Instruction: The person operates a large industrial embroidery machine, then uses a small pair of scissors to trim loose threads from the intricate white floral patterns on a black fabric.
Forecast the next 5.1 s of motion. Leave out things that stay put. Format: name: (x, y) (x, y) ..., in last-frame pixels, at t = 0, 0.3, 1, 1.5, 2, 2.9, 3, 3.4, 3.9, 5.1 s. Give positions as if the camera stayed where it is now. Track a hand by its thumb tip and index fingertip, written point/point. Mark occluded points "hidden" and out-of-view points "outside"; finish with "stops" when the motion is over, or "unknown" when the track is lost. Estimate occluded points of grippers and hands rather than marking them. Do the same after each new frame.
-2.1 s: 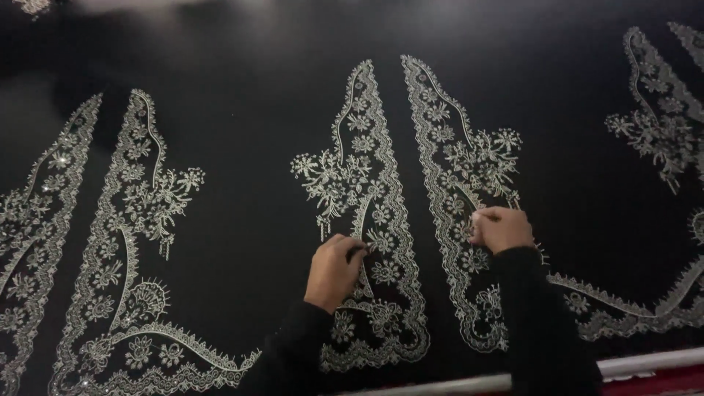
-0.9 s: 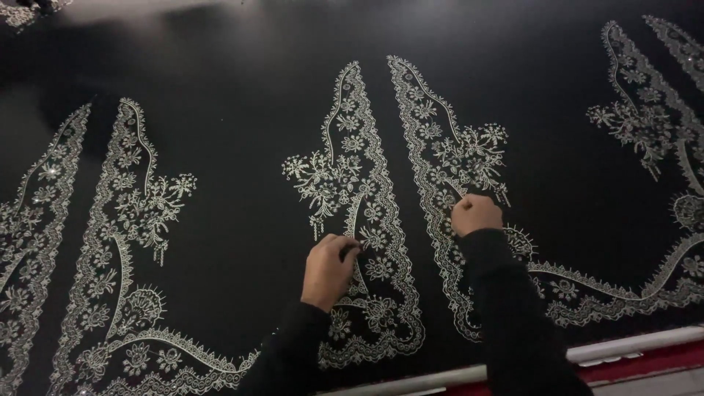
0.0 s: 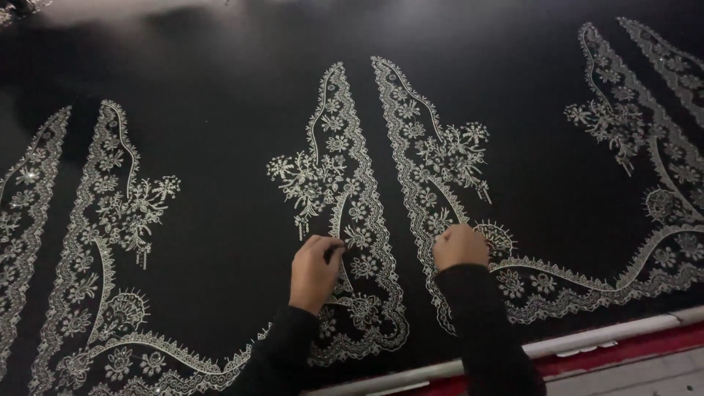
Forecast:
small dark thread snips: (338, 247) (338, 247) (338, 247) (338, 246) (334, 248) (402, 279) (445, 282) (514, 276) (515, 271) hidden
left hand: (342, 251)/(343, 246) (342, 251)/(342, 246) (341, 251)/(343, 245) (340, 250)/(341, 246) (339, 253)/(342, 248) (399, 288)/(402, 267) (388, 287)/(391, 264) (398, 282)/(398, 266) (385, 281)/(388, 269) (351, 301)/(350, 270)
right hand: (441, 242)/(440, 243) (442, 242)/(450, 241) (438, 235)/(450, 230) (440, 233)/(442, 234) (442, 255)/(439, 256) (414, 282)/(411, 277) (439, 280)/(435, 277) (522, 279)/(516, 276) (519, 280)/(516, 275) (360, 256)/(363, 263)

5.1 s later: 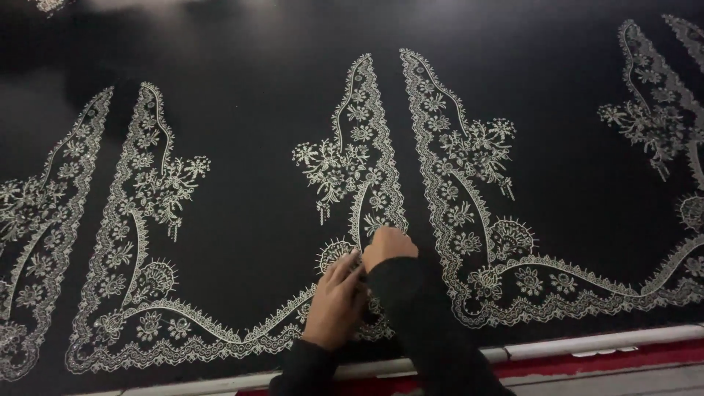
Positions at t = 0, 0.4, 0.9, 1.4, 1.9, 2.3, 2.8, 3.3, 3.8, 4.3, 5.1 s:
small dark thread snips: hidden hidden hidden (384, 251) (398, 243) (389, 240) (383, 240) (441, 255) (440, 260) (436, 261) (428, 257)
left hand: (367, 287)/(368, 257) (363, 283)/(365, 260) (362, 283)/(362, 258) (357, 282)/(363, 261) (359, 280)/(366, 261) (360, 279)/(365, 262) (361, 280)/(365, 260) (349, 236)/(329, 227) (348, 219)/(351, 233) (359, 262)/(372, 259) (365, 204)/(371, 205)
right hand: (377, 245)/(380, 252) (379, 242)/(382, 240) (378, 243)/(381, 238) (376, 249)/(369, 251) (401, 246)/(390, 240) (393, 245)/(386, 240) (386, 242)/(386, 238) (442, 254)/(437, 252) (436, 259)/(436, 255) (437, 260)/(437, 257) (425, 258)/(429, 254)

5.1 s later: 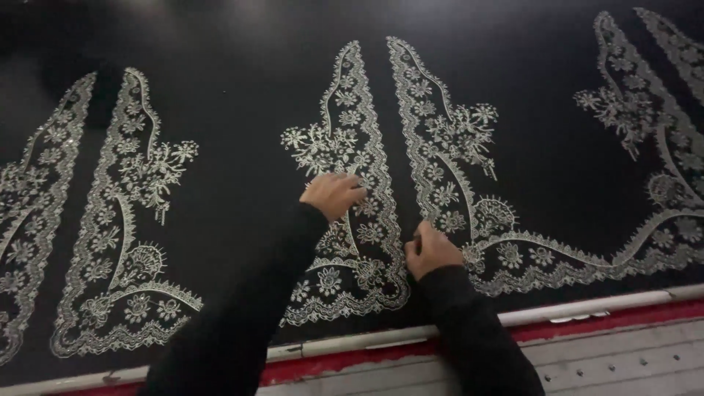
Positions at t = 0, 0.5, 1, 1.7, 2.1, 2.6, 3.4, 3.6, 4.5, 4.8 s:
small dark thread snips: (417, 242) (416, 246) (415, 248) (416, 249) (416, 249) (418, 248) (415, 248) (416, 249) (415, 244) (399, 229)
left hand: (355, 191)/(361, 192) (365, 202)/(366, 199) (363, 198)/(365, 192) (353, 199)/(356, 199) (359, 196)/(361, 202) (353, 192)/(348, 191) (354, 188)/(356, 190) (354, 196)/(354, 197) (382, 252)/(383, 248) (376, 243)/(385, 234)
right hand: (413, 243)/(418, 239) (415, 245)/(417, 243) (415, 247)/(418, 241) (413, 249)/(417, 243) (415, 250)/(416, 244) (415, 248)/(419, 242) (413, 249)/(417, 244) (414, 250)/(416, 244) (412, 246)/(414, 240) (398, 253)/(396, 235)

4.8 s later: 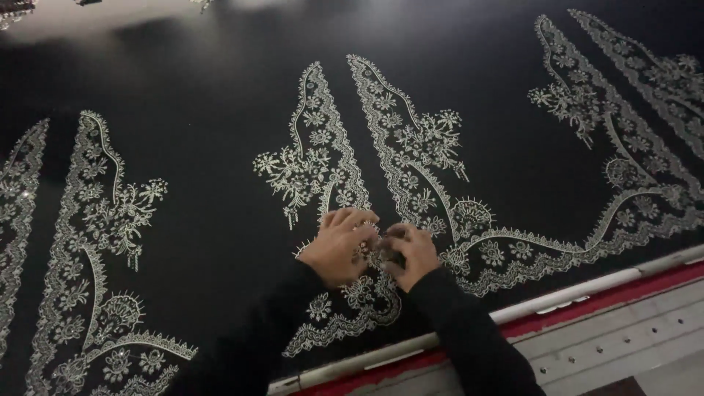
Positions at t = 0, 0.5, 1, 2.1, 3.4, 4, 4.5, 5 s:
small dark thread snips: (384, 241) (413, 262) hidden hidden hidden hidden hidden hidden
left hand: (363, 259)/(370, 249) (411, 302)/(413, 265) (415, 320)/(411, 277) (353, 261)/(356, 260) (313, 256)/(314, 256) (327, 262)/(326, 260) stops
right hand: (386, 265)/(381, 248) (422, 283)/(413, 242) (417, 256)/(413, 229) (509, 177)/(490, 164) (446, 158)/(447, 155) (430, 166)/(428, 163) (434, 159)/(435, 158) (434, 159)/(434, 155)

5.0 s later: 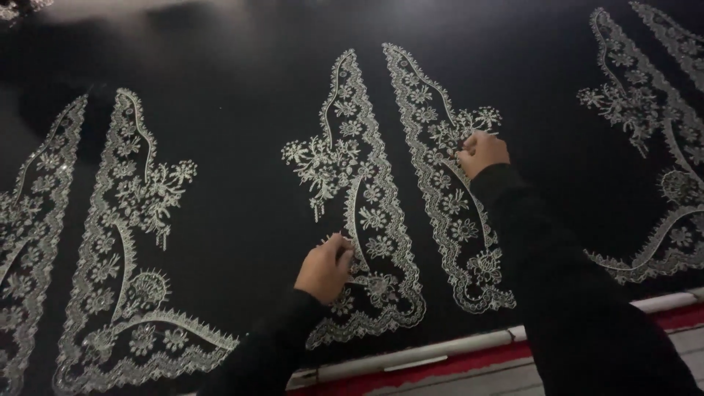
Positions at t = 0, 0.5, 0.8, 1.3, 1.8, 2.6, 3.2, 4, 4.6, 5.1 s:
left hand: (350, 255)/(350, 253) (351, 255)/(351, 254) (352, 254)/(352, 253) (350, 255)/(349, 254) (349, 256)/(348, 255) (346, 255)/(347, 254) (350, 255)/(348, 255) (338, 185)/(332, 183) (369, 185)/(363, 200) (337, 189)/(337, 189)
right hand: (465, 154)/(466, 150) (459, 152)/(460, 156) (465, 149)/(464, 155) (475, 164)/(471, 174) (464, 157)/(472, 170) (490, 176)/(490, 168) (476, 153)/(476, 155) (373, 192)/(371, 185) (372, 192)/(369, 187) (368, 195)/(368, 190)

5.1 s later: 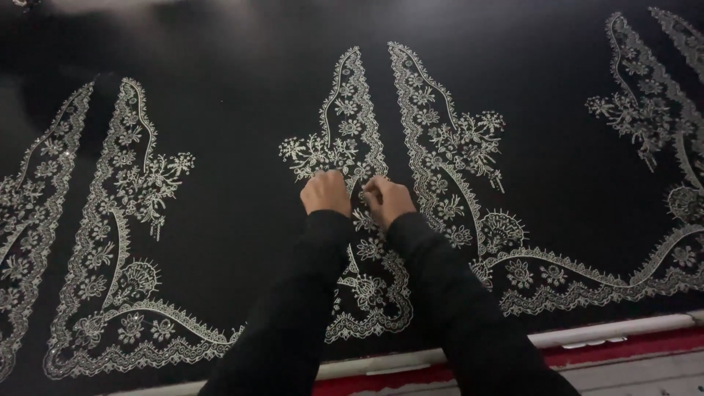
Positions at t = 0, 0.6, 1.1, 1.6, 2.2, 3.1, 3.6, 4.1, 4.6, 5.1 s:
left hand: (334, 189)/(335, 189) (336, 189)/(332, 190) (332, 185)/(333, 185) (323, 185)/(321, 184) (335, 183)/(335, 183) (336, 185)/(335, 183) (335, 186)/(330, 191) (339, 184)/(324, 178) (335, 182)/(331, 184) (331, 183)/(321, 177)

